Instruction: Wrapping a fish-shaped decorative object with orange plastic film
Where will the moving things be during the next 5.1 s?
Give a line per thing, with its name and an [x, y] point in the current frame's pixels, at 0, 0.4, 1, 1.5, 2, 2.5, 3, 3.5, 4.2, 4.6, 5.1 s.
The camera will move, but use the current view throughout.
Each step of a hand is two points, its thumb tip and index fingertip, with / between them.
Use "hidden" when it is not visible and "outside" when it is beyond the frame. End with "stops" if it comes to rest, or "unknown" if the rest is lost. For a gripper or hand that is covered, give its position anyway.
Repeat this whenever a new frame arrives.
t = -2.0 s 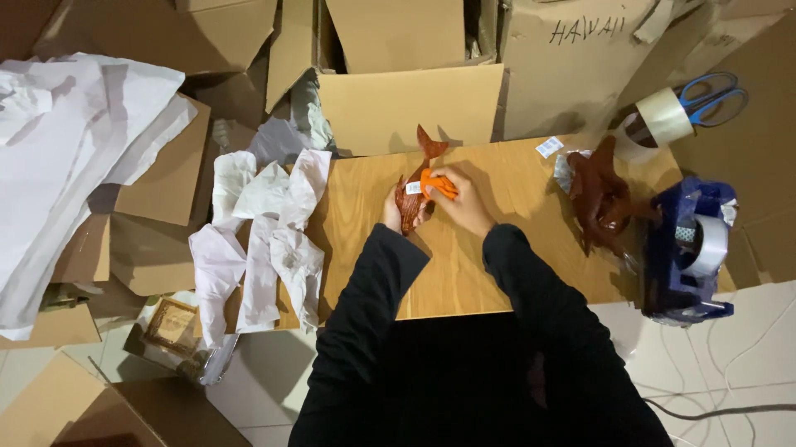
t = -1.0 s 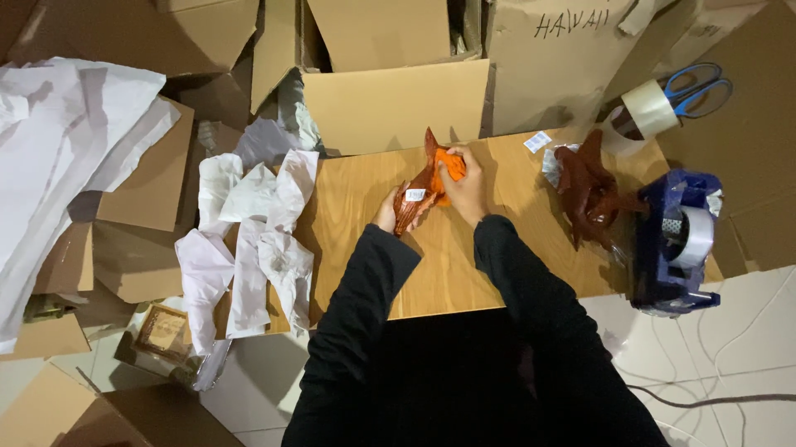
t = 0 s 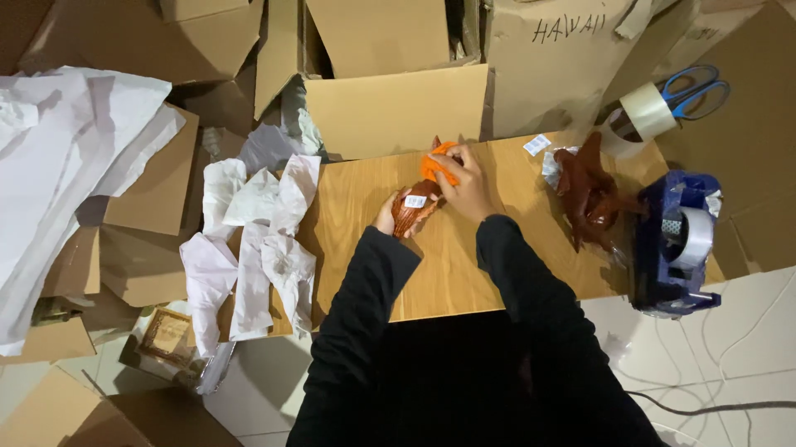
brown wooden whale figurine: [418, 199] [424, 205] [424, 202] [423, 203] [398, 182] [387, 171] [394, 161] [386, 161] [399, 165] [401, 165] [403, 171]
orange cloth: [439, 165] [455, 158] [472, 154] [456, 157] [424, 172] [393, 192] [400, 179] [397, 184] [400, 196] [410, 194] [443, 183]
left hand: [409, 184]/[432, 193] [415, 191]/[433, 205] [411, 192]/[430, 199] [411, 186]/[429, 204] [391, 180]/[412, 188] [387, 178]/[407, 178] [374, 172]/[400, 164] [380, 173]/[399, 166] [381, 177]/[399, 169] [387, 177]/[399, 170] [391, 177]/[400, 188]
right hand: [437, 169]/[431, 156] [457, 150]/[454, 143] [484, 146]/[474, 151] [464, 147]/[459, 150] [436, 173]/[441, 147] [392, 215]/[378, 191] [391, 209]/[382, 185] [397, 208]/[386, 197] [397, 212]/[388, 204] [416, 197]/[401, 188] [455, 183]/[449, 169]

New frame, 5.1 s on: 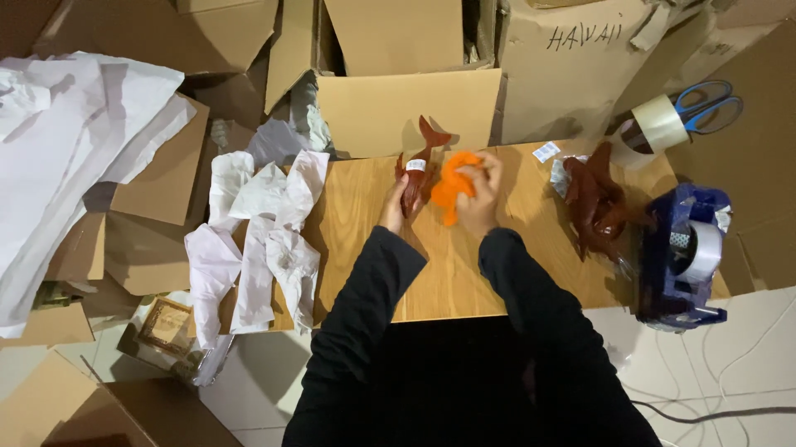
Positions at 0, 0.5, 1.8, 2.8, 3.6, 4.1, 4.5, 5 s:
brown wooden whale figurine: [415, 169] [407, 167] [423, 182] [404, 173] [399, 176] [397, 176] [410, 181] [405, 186]
orange cloth: [455, 183] [422, 187] [440, 184] [428, 222] [434, 224] [431, 205] [399, 212] [400, 222]
left hand: [404, 174]/[411, 186] [389, 177]/[410, 190] [416, 180]/[420, 183] [415, 175]/[407, 169] [420, 180]/[401, 167] [408, 175]/[395, 168] [410, 182]/[406, 189] [410, 184]/[413, 185]
right hand: [467, 183]/[462, 169] [404, 209]/[399, 204] [434, 174]/[435, 160] [415, 175]/[410, 185] [437, 172]/[445, 207] [438, 186]/[435, 184] [401, 223]/[393, 209] [391, 237]/[383, 226]

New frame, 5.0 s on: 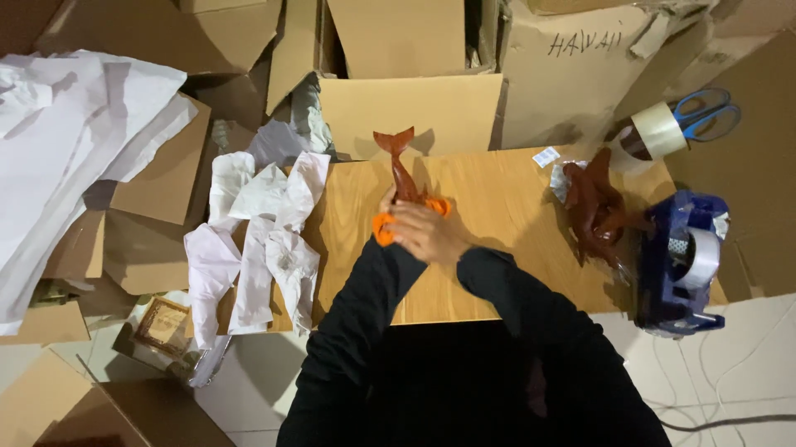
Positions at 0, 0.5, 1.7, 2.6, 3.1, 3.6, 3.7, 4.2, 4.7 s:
brown wooden whale figurine: [405, 186] [428, 210] [441, 208] stops
orange cloth: [400, 221] [421, 185] [464, 170] [464, 177] [457, 170] [470, 174] stops
left hand: [410, 184]/[413, 186] [422, 191]/[429, 191] [448, 220]/[443, 212] [447, 217]/[438, 211] [449, 214]/[439, 209] [452, 221]/[442, 217] [450, 216]/[440, 213] stops
right hand: [392, 235]/[384, 224] [417, 194]/[417, 182] [479, 153]/[472, 156] [451, 165]/[467, 165] [452, 168]/[463, 162] [465, 155]/[473, 159] [461, 157]/[469, 158] [460, 161]/[457, 146] [461, 159]/[464, 142]

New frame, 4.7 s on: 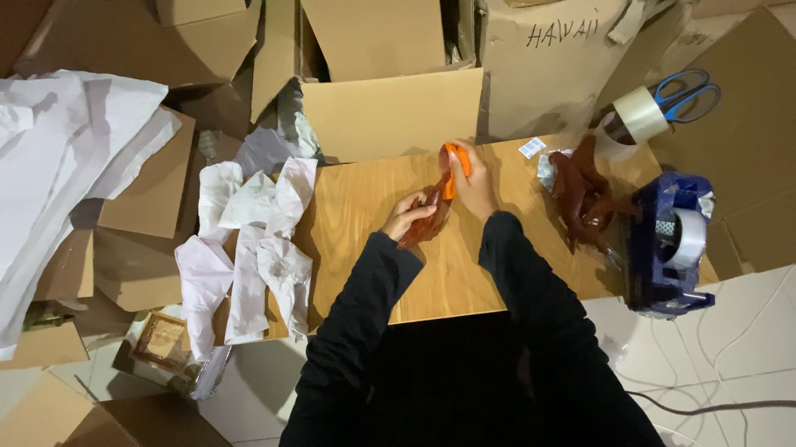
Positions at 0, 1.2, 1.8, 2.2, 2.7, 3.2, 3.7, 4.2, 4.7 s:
brown wooden whale figurine: [430, 206] [419, 208] [414, 197] [396, 193] [393, 190] [393, 187] [394, 180] [393, 181] [400, 180]
orange cloth: [456, 164] [425, 167] [448, 181] [439, 199] [435, 197] [423, 197] [399, 206] [404, 204] [418, 198]
left hand: [438, 212]/[429, 210] [434, 204]/[425, 192] [429, 204]/[418, 191] [409, 193]/[404, 180] [360, 179]/[390, 177] [362, 178]/[389, 169] [369, 177]/[394, 169] [380, 186]/[394, 174] [397, 198]/[399, 174]
right hand: [449, 155]/[451, 138] [428, 174]/[422, 156] [461, 166]/[449, 165] [460, 183]/[455, 173] [453, 181]/[448, 174] [426, 187]/[431, 178] [392, 214]/[395, 202] [397, 206]/[399, 198] [409, 189]/[415, 188]

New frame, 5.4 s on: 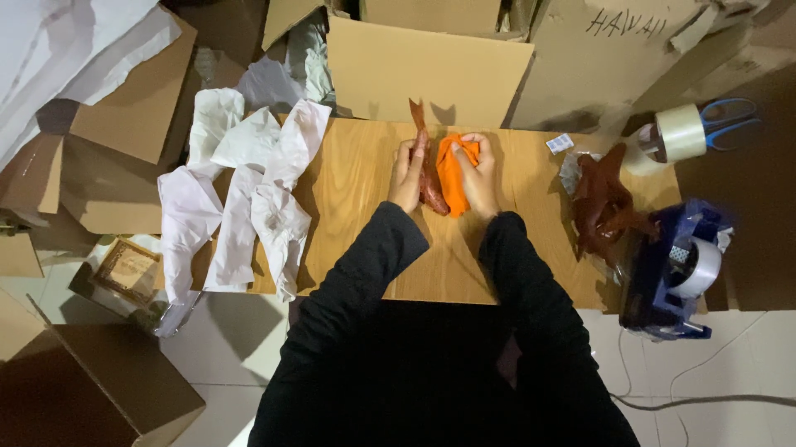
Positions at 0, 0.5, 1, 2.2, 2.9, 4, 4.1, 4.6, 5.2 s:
brown wooden whale figurine: [425, 164] [404, 155] [401, 138] [408, 151] [428, 157] [450, 177] [451, 177] [454, 180] [459, 182]
orange cloth: [454, 170] [429, 195] [445, 171] [435, 181] [440, 170] [492, 152] [491, 152] [491, 158] [486, 171]
left hand: [423, 148]/[424, 143] [392, 141]/[401, 142] [425, 152]/[410, 136] [427, 170]/[412, 143] [440, 181]/[432, 152] [461, 206]/[461, 167] [459, 208]/[462, 171] [466, 209]/[468, 164] [471, 216]/[472, 172]
right hand: [458, 142]/[466, 137] [408, 191]/[418, 161] [424, 170]/[438, 158] [431, 162]/[432, 156] [455, 147]/[447, 134] [494, 135]/[509, 122] [491, 135]/[503, 121] [497, 139]/[509, 126] [503, 133]/[489, 143]

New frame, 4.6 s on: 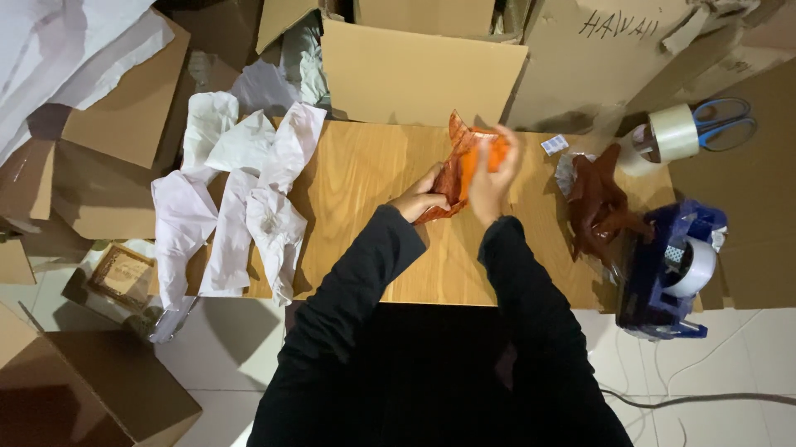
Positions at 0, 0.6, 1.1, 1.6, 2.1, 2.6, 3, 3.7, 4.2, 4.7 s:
brown wooden whale figurine: [448, 180] [452, 181] [455, 184] [462, 188] [428, 166] [430, 167] [436, 159] [432, 163] stops
orange cloth: [484, 158] [478, 171] [505, 140] [497, 166] [461, 158] [475, 179] [475, 179] [475, 179] [475, 179] [462, 173]
left hand: [460, 208]/[461, 164] [464, 216]/[465, 171] [458, 214]/[462, 179] [456, 219]/[461, 191] [457, 180]/[433, 146] [450, 184]/[439, 157] [452, 179]/[440, 150] [451, 178]/[439, 152] [447, 175]/[437, 150] [424, 160]/[423, 154]
right hand: [489, 139]/[501, 126] [495, 133]/[481, 142] [511, 137]/[505, 134] [493, 142]/[507, 157] [476, 149]/[478, 145] [522, 177]/[523, 169] [550, 262]/[551, 254] [580, 387]/[572, 362] outside/[615, 421] [462, 181]/[455, 162]

